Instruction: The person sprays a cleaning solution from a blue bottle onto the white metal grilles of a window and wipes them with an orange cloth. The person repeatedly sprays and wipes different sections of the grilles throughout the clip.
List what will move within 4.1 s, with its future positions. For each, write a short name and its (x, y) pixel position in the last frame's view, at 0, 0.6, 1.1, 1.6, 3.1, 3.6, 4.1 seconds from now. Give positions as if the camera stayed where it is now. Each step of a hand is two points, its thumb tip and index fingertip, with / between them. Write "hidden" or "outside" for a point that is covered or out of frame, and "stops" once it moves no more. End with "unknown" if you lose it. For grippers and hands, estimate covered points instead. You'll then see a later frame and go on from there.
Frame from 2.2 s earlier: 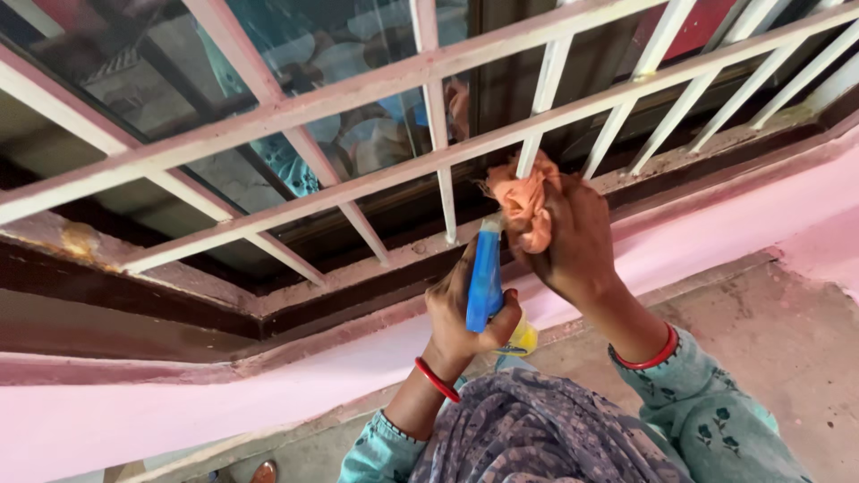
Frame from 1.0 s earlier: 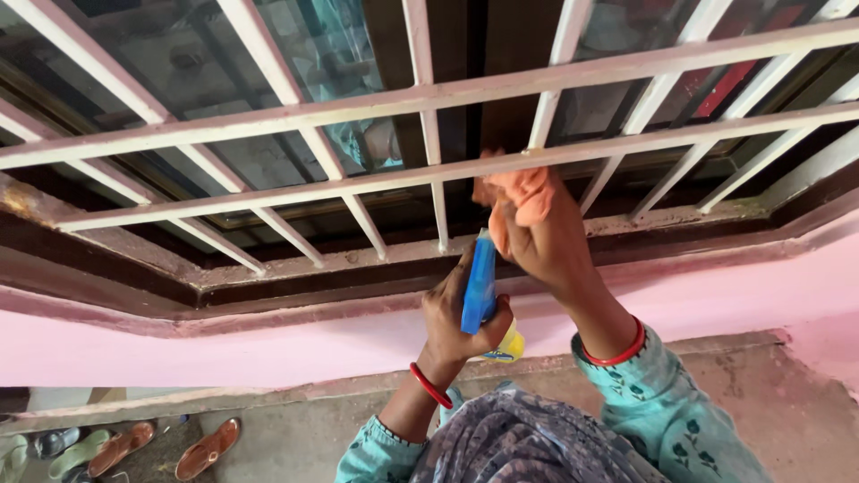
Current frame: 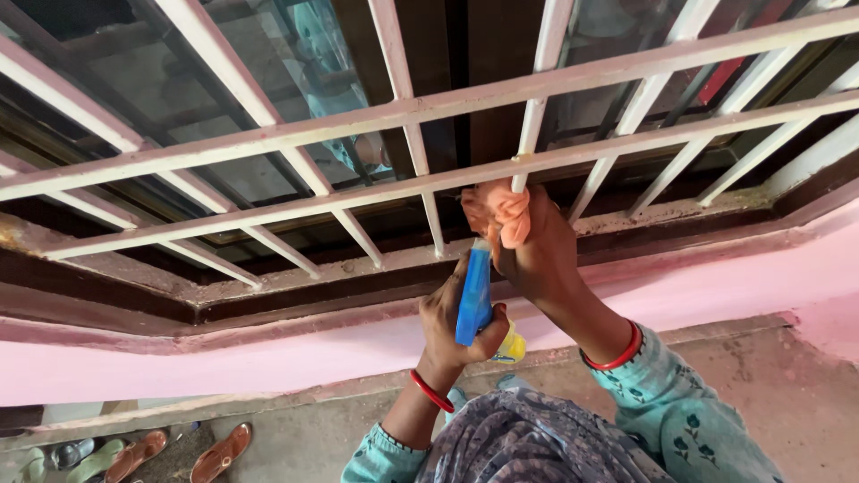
left hand: (496, 310)/(472, 254) (499, 317)/(476, 258) (491, 304)/(466, 246) (510, 302)/(484, 238) (521, 306)/(496, 241) (521, 305)/(501, 242) (540, 298)/(512, 237)
right hand: (490, 222)/(507, 192) (497, 194)/(497, 180) (496, 245)/(518, 201) (564, 231)/(588, 211) (536, 224)/(536, 208) (552, 250)/(572, 233) (576, 179)/(580, 154)

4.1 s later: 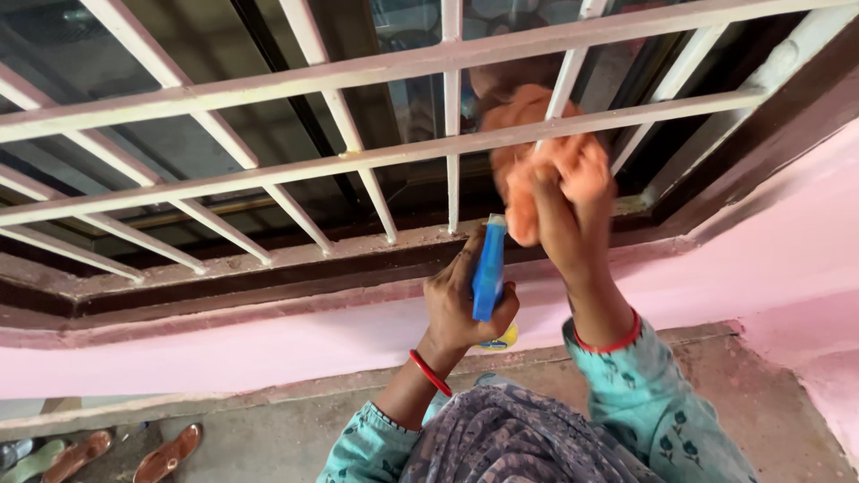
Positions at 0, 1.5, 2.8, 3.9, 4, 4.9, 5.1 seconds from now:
left hand: (506, 287)/(481, 225) (486, 288)/(471, 220) (506, 297)/(481, 236) (565, 293)/(541, 235) (564, 292)/(540, 234) (564, 304)/(545, 240) (565, 310)/(544, 246)
right hand: (540, 166)/(546, 143) (517, 167)/(528, 149) (518, 218)/(519, 210) (592, 227)/(620, 207) (595, 237)/(631, 206) (603, 210)/(627, 186) (644, 180)/(653, 171)

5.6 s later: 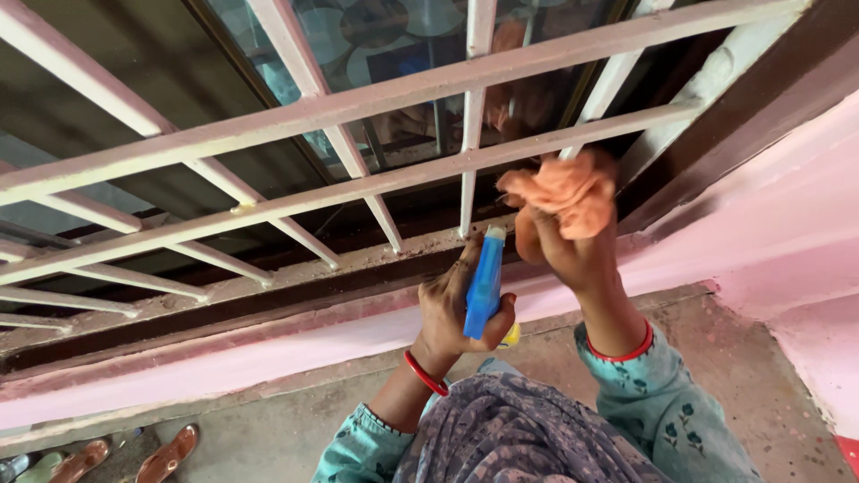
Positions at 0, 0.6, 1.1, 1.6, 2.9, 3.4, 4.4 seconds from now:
left hand: (505, 298)/(479, 236) (495, 292)/(469, 232) (502, 290)/(471, 227) (480, 298)/(460, 246) (432, 304)/(404, 246) (431, 297)/(413, 256) (414, 300)/(404, 247)
right hand: (526, 191)/(535, 173) (520, 188)/(525, 179) (534, 147)/(541, 135) (520, 212)/(547, 176) (481, 287)/(477, 252) (467, 294)/(469, 271) (427, 244)/(446, 195)

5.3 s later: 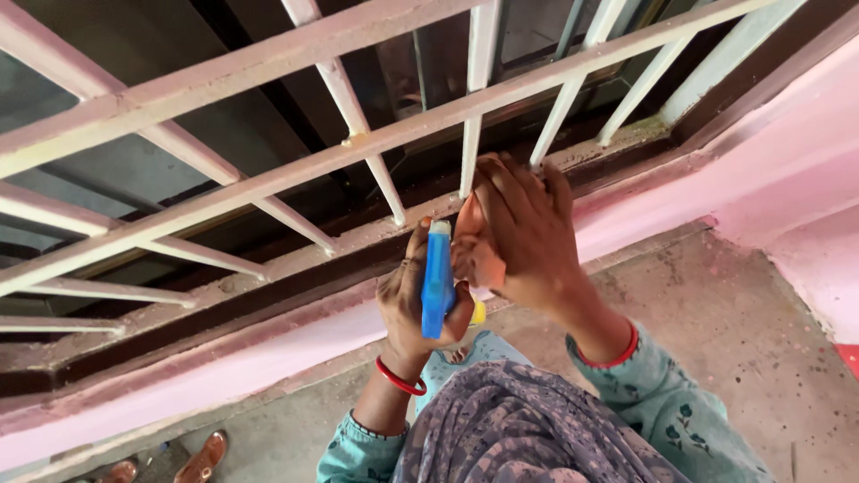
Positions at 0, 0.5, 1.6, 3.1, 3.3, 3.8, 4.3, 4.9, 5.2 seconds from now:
left hand: (454, 285)/(430, 232) (473, 296)/(452, 249) (415, 308)/(381, 254) (413, 310)/(389, 259) (407, 310)/(374, 263) (389, 317)/(361, 279) (394, 315)/(358, 263) (402, 315)/(372, 273) (402, 313)/(365, 263)
right hand: (472, 232)/(478, 173) (497, 243)/(490, 189) (437, 258)/(426, 210) (436, 268)/(433, 224) (431, 287)/(414, 255) (400, 279)/(393, 231) (431, 290)/(419, 237) (428, 292)/(415, 241) (392, 273)/(377, 219)

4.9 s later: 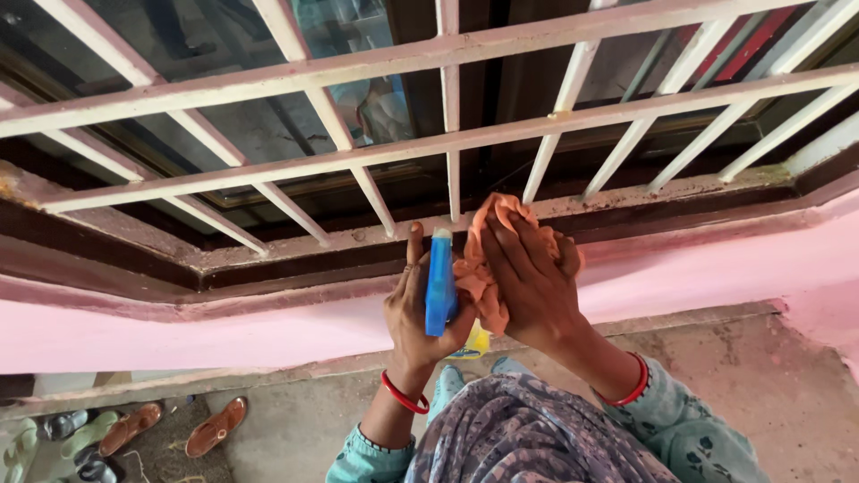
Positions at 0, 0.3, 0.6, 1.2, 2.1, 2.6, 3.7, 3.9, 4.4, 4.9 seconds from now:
left hand: (458, 294)/(441, 249) (461, 292)/(439, 236) (458, 287)/(436, 238) (467, 265)/(440, 212) (459, 269)/(438, 224) (485, 285)/(465, 231) (487, 261)/(462, 218) (487, 266)/(460, 215) (492, 265)/(462, 207) (496, 268)/(469, 215)
right hand: (488, 279)/(488, 228) (459, 253)/(458, 199) (484, 283)/(486, 235) (496, 262)/(501, 210) (482, 244)/(492, 200) (520, 269)/(551, 208) (503, 270)/(531, 194) (503, 274)/(531, 201) (519, 270)/(531, 215) (536, 176)/(545, 134)

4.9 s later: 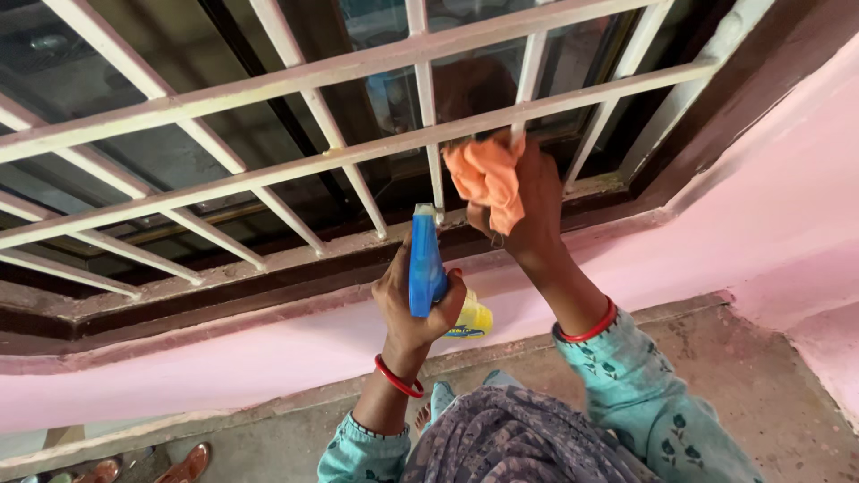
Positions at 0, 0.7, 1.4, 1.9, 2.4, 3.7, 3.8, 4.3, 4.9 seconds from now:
left hand: (451, 272)/(420, 224) (457, 278)/(427, 229) (466, 281)/(440, 226) (444, 289)/(428, 241) (424, 290)/(401, 242) (412, 279)/(380, 228) (409, 281)/(377, 228) (412, 282)/(378, 234) (410, 282)/(387, 236)
right hand: (474, 181)/(479, 143) (476, 153)/(506, 127) (491, 158)/(522, 134) (443, 223)/(473, 202) (436, 182)/(450, 170) (425, 222)/(455, 194) (415, 206)/(427, 188) (407, 216)/(422, 199) (456, 160)/(433, 177)

